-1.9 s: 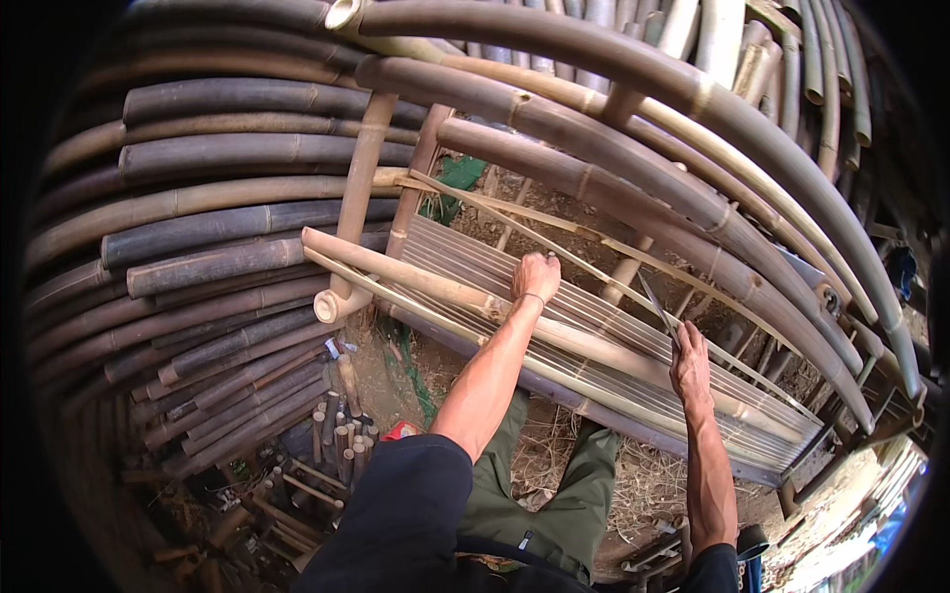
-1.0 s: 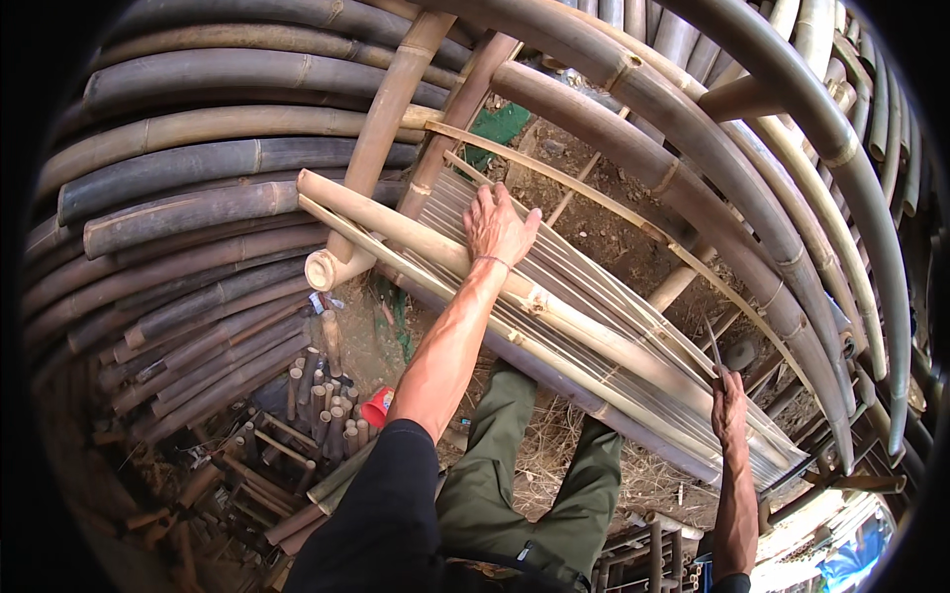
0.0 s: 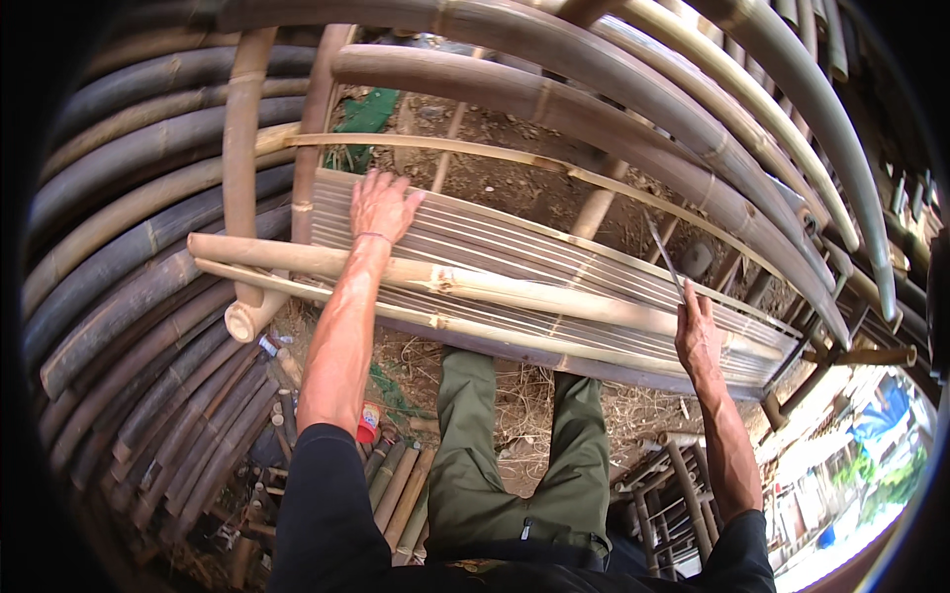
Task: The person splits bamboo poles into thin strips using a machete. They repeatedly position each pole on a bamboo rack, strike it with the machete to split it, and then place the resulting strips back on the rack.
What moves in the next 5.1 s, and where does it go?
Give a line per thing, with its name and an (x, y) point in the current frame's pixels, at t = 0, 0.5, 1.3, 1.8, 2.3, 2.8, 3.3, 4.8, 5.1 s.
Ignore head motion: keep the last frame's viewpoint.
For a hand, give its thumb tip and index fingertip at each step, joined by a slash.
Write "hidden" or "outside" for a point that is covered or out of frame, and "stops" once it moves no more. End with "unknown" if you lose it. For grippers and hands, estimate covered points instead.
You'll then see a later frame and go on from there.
machete with wooden handle: (671, 267) (661, 300) (686, 312) (711, 379) (693, 476) (608, 506) (608, 584) outside outside
thin bamboo strip: (552, 234) (577, 239) (608, 254) (634, 260) hidden hidden hidden hidden hidden
thin bamboo strip: (572, 169) (572, 169) (572, 169) (572, 169) (691, 266) (654, 395) (616, 482) outside outside
left hand: (421, 192)/(402, 180) (417, 199)/(396, 186) (531, 233)/(516, 221) (532, 175)/(526, 154) (592, 390)/(588, 377) (389, 549)/(391, 551) unknown
right hand: (683, 308)/(689, 281) (674, 346)/(671, 315) (691, 355)/(691, 329) (700, 406)/(706, 384) (681, 483)/(679, 459) (610, 507)/(613, 490) (626, 585)/(623, 583) outside outside

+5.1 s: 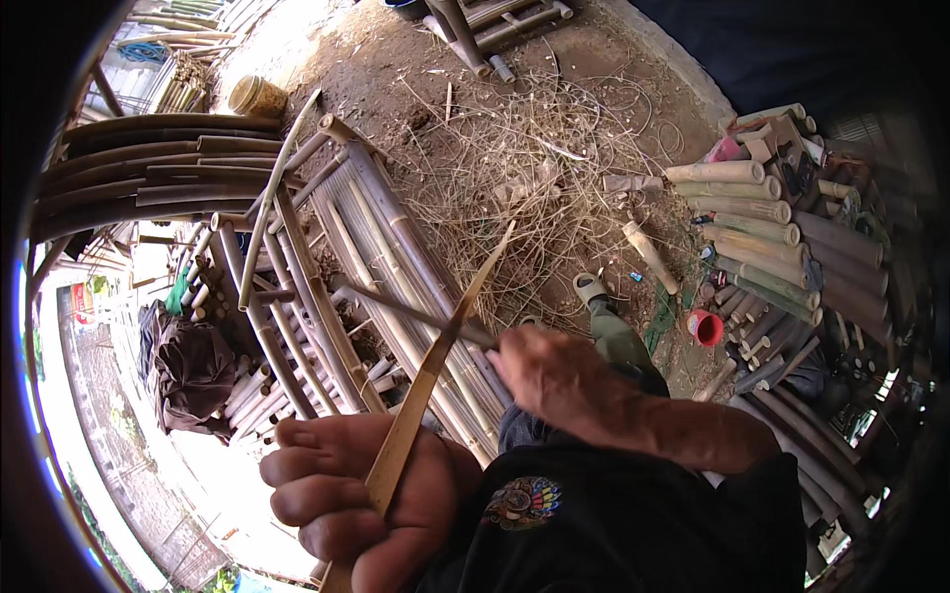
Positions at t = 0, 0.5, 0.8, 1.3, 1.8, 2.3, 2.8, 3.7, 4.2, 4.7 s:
machete with wooden handle: (453, 328) (588, 222) (588, 186) (495, 174) (504, 186) (485, 193) (520, 167) (317, 238) (387, 336) (366, 260)
thin bamboo strip: (430, 368) (403, 262) (425, 141) (474, 91) (467, 91) (448, 106) (443, 241) (398, 304) (406, 316) (433, 296)
left hand: outside/(375, 517) (221, 395)/(279, 332) (184, 119)/(258, 162) (403, 43)/(426, 59) (383, 32)/(398, 58) (342, 85)/(374, 99) (242, 342)/(276, 333) (406, 365)/(418, 346) (416, 357)/(421, 345) (474, 370)/(466, 357)
right hand: (505, 364)/(522, 362) (603, 241)/(616, 253) (603, 201)/(615, 214) (517, 174)/(529, 179) (519, 191)/(529, 193) (504, 191)/(511, 190) (504, 162)/(507, 180) (338, 251)/(351, 220) (415, 348)/(420, 306) (386, 270)/(409, 239)

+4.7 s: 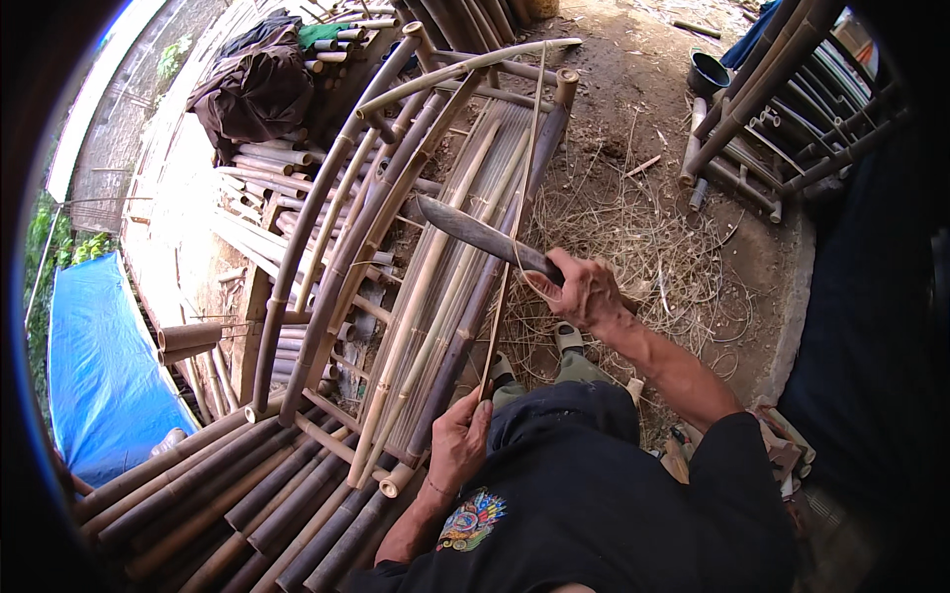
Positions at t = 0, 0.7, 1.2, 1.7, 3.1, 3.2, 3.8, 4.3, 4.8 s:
machete with wooden handle: (512, 251) (580, 183) (696, 154) (514, 353) (562, 286) (582, 248) (715, 195) (527, 337) (543, 298)
thin bamboo strip: (500, 304) (523, 325) (545, 336) (534, 316) (553, 317) (556, 323) (554, 318) (539, 316) (544, 331)
left hand: (485, 403)/(486, 384) (469, 468)/(473, 451) (430, 516)/(437, 514) (519, 357)/(526, 342) (501, 445)/(505, 424) (496, 458)/(504, 438) (462, 492)/(478, 480) (507, 371)/(524, 357) (502, 414)/(522, 399)
right hand: (521, 283)/(552, 273) (593, 213)/(615, 227) (687, 151)/(695, 185) (538, 376)/(563, 349) (593, 310)/(608, 298) (606, 284)/(620, 285) (715, 184)/(712, 212) (549, 360)/(573, 334) (561, 326)/(584, 313)

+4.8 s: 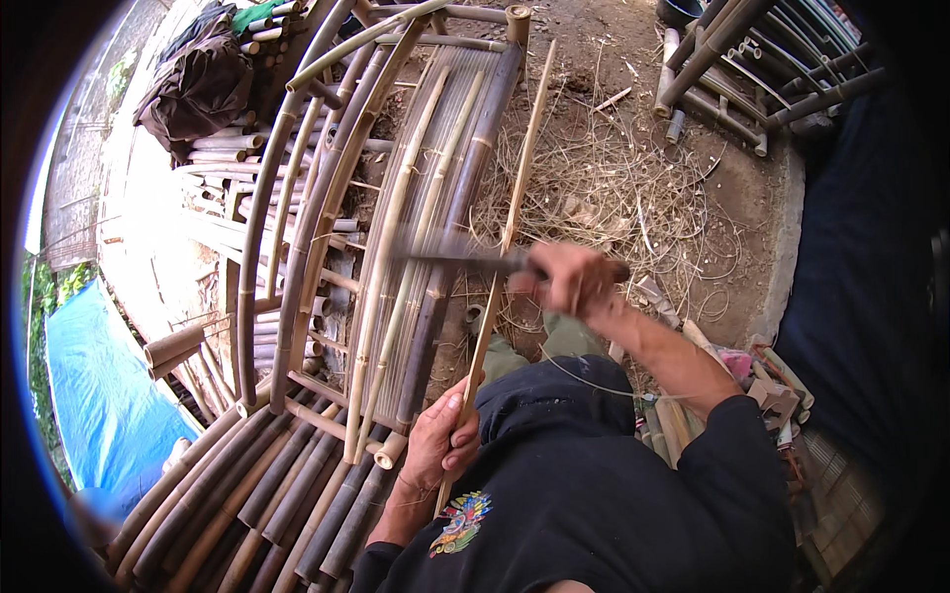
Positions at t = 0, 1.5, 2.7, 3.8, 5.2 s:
machete with wooden handle: (490, 258) (546, 192) (481, 312) (563, 201) (569, 179)
thin bamboo strip: (494, 296) (503, 291) (486, 279) (528, 271) (515, 224)
left hand: (454, 396)/(477, 374) (421, 471)/(447, 458) (466, 367)/(481, 350) (447, 465)/(466, 445) (478, 330)/(487, 322)
right hand: (511, 290)/(541, 270) (564, 217)/(590, 213) (499, 337)/(529, 304) (581, 232)/(604, 225) (532, 183)/(529, 196)

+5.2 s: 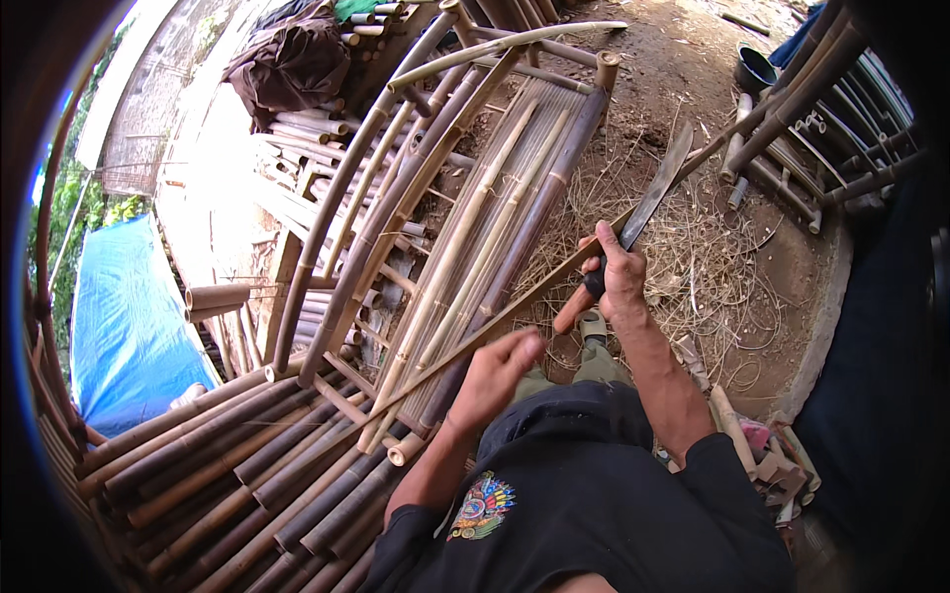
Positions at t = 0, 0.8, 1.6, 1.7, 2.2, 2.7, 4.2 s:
machete with wooden handle: (635, 225) (539, 334) (583, 257) (588, 257) (537, 326) (680, 194) (733, 179)
thin bamboo strip: (582, 256) (549, 286) (579, 251) (580, 262) (553, 252) (616, 268) (628, 281)
left hand: (535, 342)/(541, 338) (526, 356)/(529, 342) (513, 394)/(518, 380) (504, 412)/(509, 396) (499, 386)/(502, 368) (437, 473)/(441, 469) (431, 472)/(450, 463)
right hand: (603, 223)/(599, 234) (549, 355)/(582, 340) (590, 288)/(619, 297) (596, 286)/(625, 297) (543, 346)/(578, 331) (690, 224)/(707, 244) (734, 209)/(740, 234)

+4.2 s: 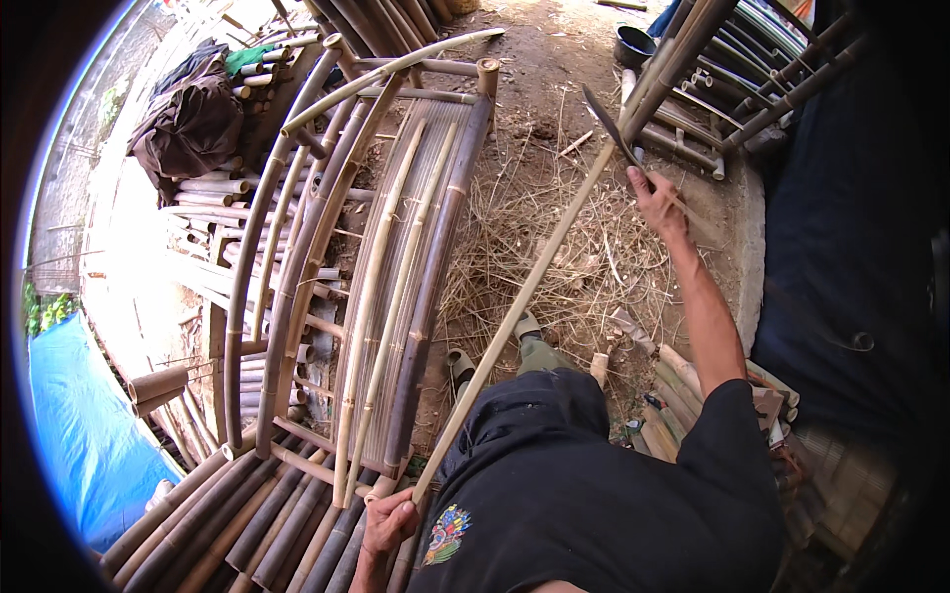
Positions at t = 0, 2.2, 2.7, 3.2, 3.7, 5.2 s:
machete with wooden handle: (622, 144) (579, 171) (523, 223) (493, 217) (519, 192) (533, 226)
thin bamboo strip: (542, 264) (537, 267) (501, 255) (491, 253) (504, 250) (503, 268)
left hand: (408, 500)/(423, 487) (428, 498)/(445, 489) (456, 409)/(459, 382) (472, 351)/(479, 345) (465, 395)/(472, 388) (434, 446)/(440, 436)
right hand: (629, 170)/(641, 193) (584, 196)/(600, 212) (496, 230)/(499, 244) (503, 251)/(529, 248) (530, 234)/(553, 232) (548, 241)/(578, 235)

